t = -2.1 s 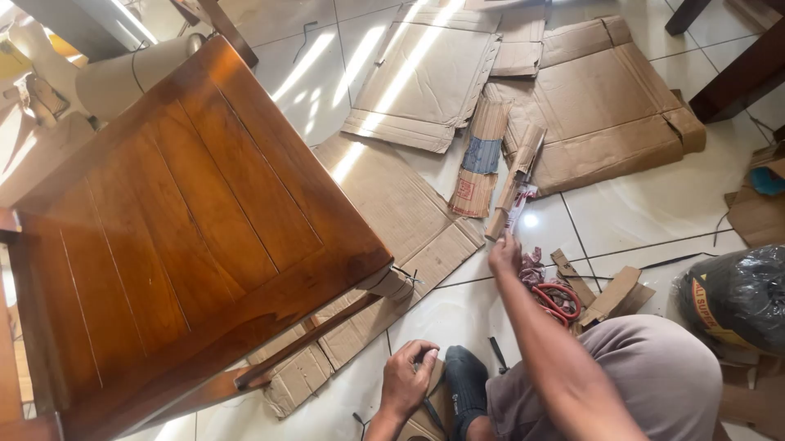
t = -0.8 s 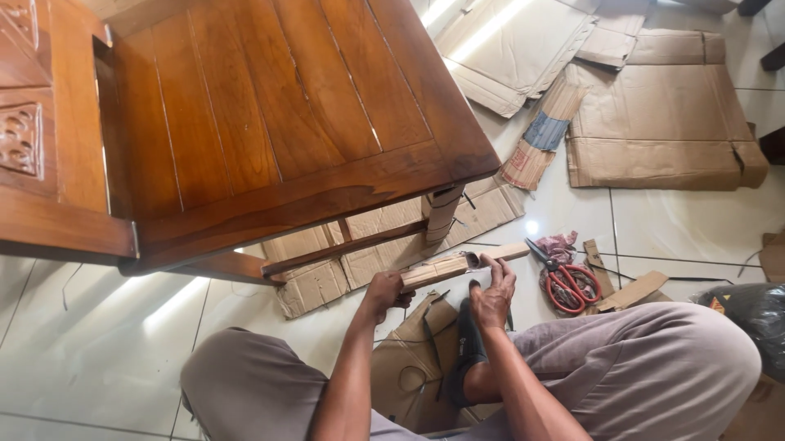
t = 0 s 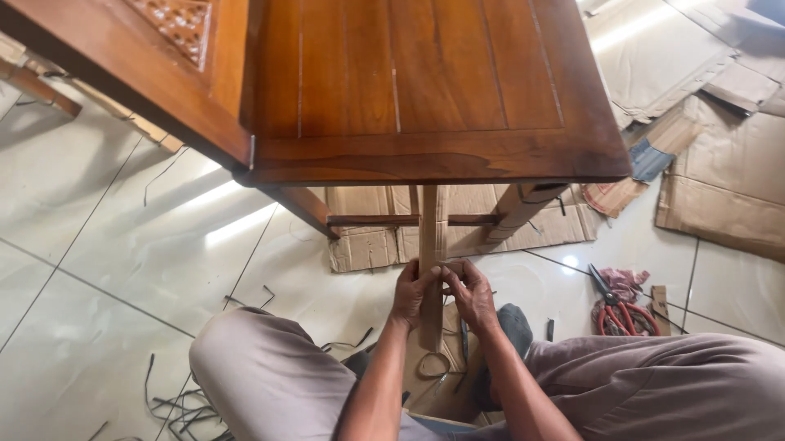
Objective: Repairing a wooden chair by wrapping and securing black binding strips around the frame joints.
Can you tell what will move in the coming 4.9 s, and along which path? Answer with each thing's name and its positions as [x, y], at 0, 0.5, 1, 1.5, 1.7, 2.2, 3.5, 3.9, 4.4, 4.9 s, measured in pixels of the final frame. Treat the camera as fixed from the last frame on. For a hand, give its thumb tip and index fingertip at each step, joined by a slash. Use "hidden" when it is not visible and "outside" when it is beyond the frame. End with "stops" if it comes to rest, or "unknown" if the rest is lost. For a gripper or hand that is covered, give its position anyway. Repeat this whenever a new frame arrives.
long folded cardboard strip: [430, 263] [405, 267] [406, 267] [405, 265] [406, 263] [394, 252] [405, 234] [404, 229] stops
left hand: [443, 266]/[436, 257] [424, 272]/[417, 267] [422, 272]/[417, 274] [415, 256]/[402, 255] [386, 253]/[395, 251] [388, 251]/[379, 245] [393, 254]/[381, 247] [357, 231]/[353, 233] [345, 224]/[335, 227] [344, 227]/[339, 234]
right hand: [440, 268]/[441, 269] [423, 269]/[423, 274] [433, 274]/[430, 280] [530, 275]/[506, 279] [431, 268]/[434, 266] [425, 283]/[424, 256] [426, 211]/[426, 202] [426, 212]/[425, 199] [428, 213]/[429, 205] [426, 210]/[432, 198]

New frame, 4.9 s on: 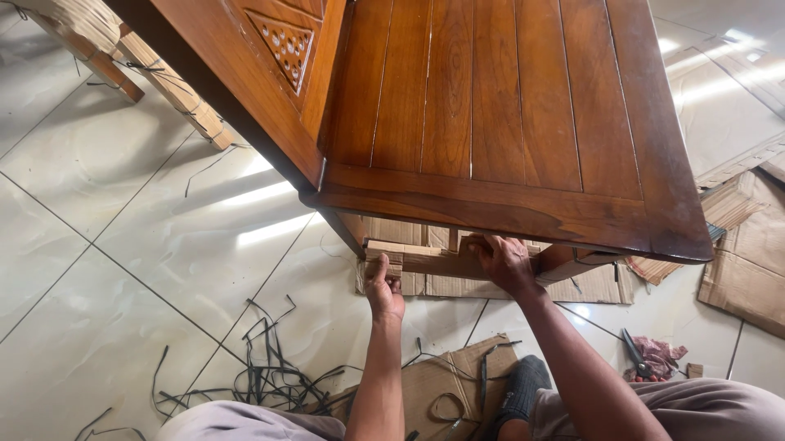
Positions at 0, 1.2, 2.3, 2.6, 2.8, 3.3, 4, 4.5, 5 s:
left hand: [384, 255]/[377, 261] [397, 235]/[387, 242] [427, 263]/[396, 250] [423, 265]/[426, 237] [422, 260]/[426, 247] [423, 258]/[429, 244] [425, 260]/[432, 243] [428, 258]/[431, 236] [429, 258]/[432, 236]
right hand: [469, 249]/[476, 239] [476, 273]/[477, 246] [479, 272]/[481, 256] [480, 275]/[481, 252] [481, 270]/[480, 248] stops

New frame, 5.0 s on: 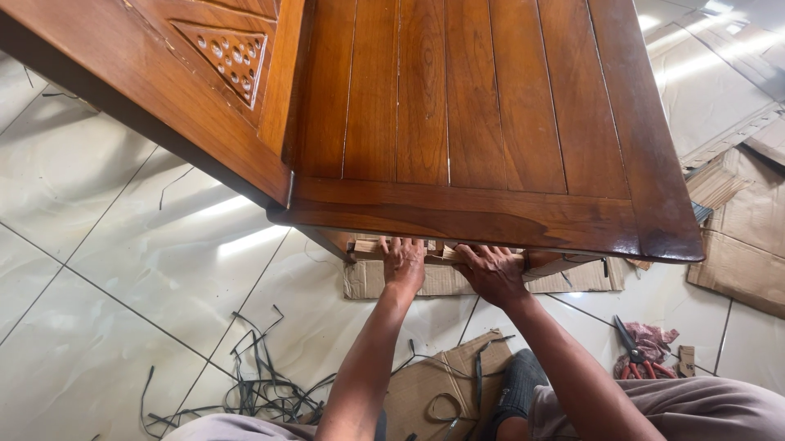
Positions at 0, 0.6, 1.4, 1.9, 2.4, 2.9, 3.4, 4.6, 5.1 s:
left hand: [414, 258]/[416, 235] [423, 259]/[419, 238] [419, 252]/[421, 233] [428, 260]/[420, 236] [429, 261]/[429, 244] [438, 255]/[429, 244] [436, 253]/[429, 248] [440, 250]/[429, 242] [441, 258]/[423, 236]

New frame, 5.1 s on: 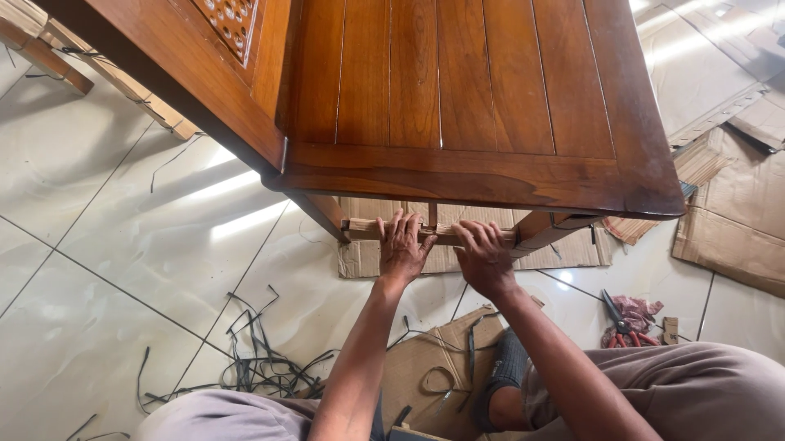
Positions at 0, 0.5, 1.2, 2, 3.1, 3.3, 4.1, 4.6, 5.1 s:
black binding strip: hidden hidden hidden hidden [298, 330] [318, 331] [387, 305] [383, 307] [375, 314]
left hand: [437, 236]/[420, 215] [417, 238]/[412, 220] [330, 326]/[328, 322] [254, 361]/[204, 375] [296, 309]/[301, 307] [314, 309]/[320, 306] [279, 332]/[285, 330] [291, 318]/[254, 318] [369, 303]/[366, 302]
right hand: [456, 249]/[453, 225] [439, 318]/[440, 318] [394, 355]/[391, 351] [370, 368]/[371, 364] [360, 337]/[359, 328] [339, 342]/[340, 318] [390, 307]/[387, 313] [385, 306]/[379, 308] [379, 324]/[380, 328]

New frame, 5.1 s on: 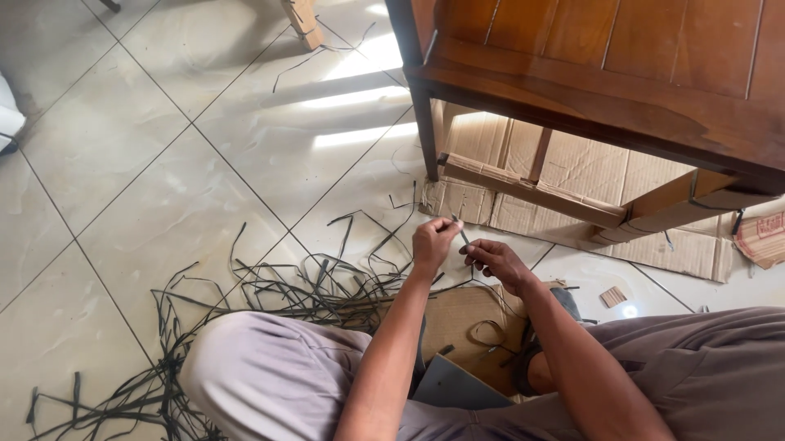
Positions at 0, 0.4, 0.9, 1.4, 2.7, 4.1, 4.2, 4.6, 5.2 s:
black binding strip: [465, 240] [479, 234] [541, 234] [561, 248] [566, 206] [568, 208] [570, 208] [573, 204] [589, 193]
left hand: [463, 227]/[459, 228] [472, 211]/[471, 214] [544, 222]/[540, 218] [562, 206]/[583, 190] [561, 208]/[570, 195] [578, 197]/[573, 200] [578, 195]/[572, 197] [589, 177]/[582, 189] [590, 184]/[585, 192]
right hand: [468, 249]/[466, 254] [487, 258]/[483, 257] [539, 231]/[537, 233] [561, 247]/[560, 252] [565, 214]/[568, 214] [575, 216]/[570, 210] [574, 215]/[569, 212] [566, 216]/[554, 216] [581, 209]/[578, 213]

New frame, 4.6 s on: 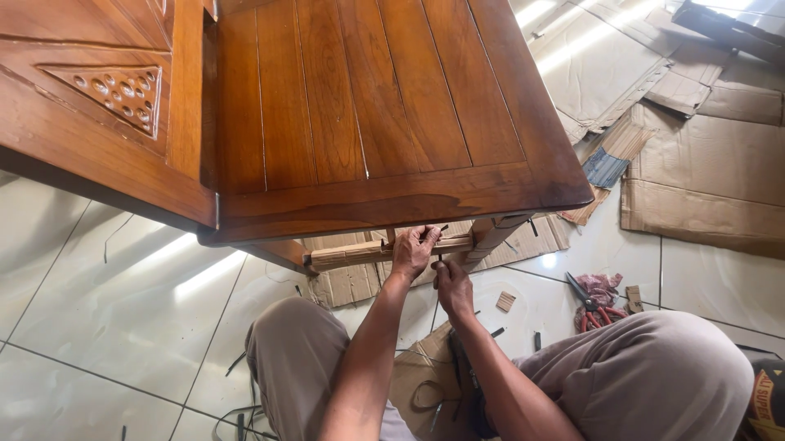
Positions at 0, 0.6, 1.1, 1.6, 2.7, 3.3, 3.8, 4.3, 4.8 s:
left hand: [439, 228]/[440, 237] [442, 237]/[441, 244] [446, 243]/[445, 249] [446, 246]/[445, 250] [436, 252]/[443, 247] [442, 251]/[446, 246] [447, 251]/[441, 244] [444, 246]/[443, 244] [442, 241]/[441, 240]
right hand: [441, 266]/[432, 268] [446, 260]/[447, 262] [445, 256]/[444, 254] [449, 253]/[447, 250] [443, 258]/[453, 253] [446, 256]/[443, 253] [446, 252]/[442, 251] [444, 251]/[441, 251] [443, 255]/[442, 260]

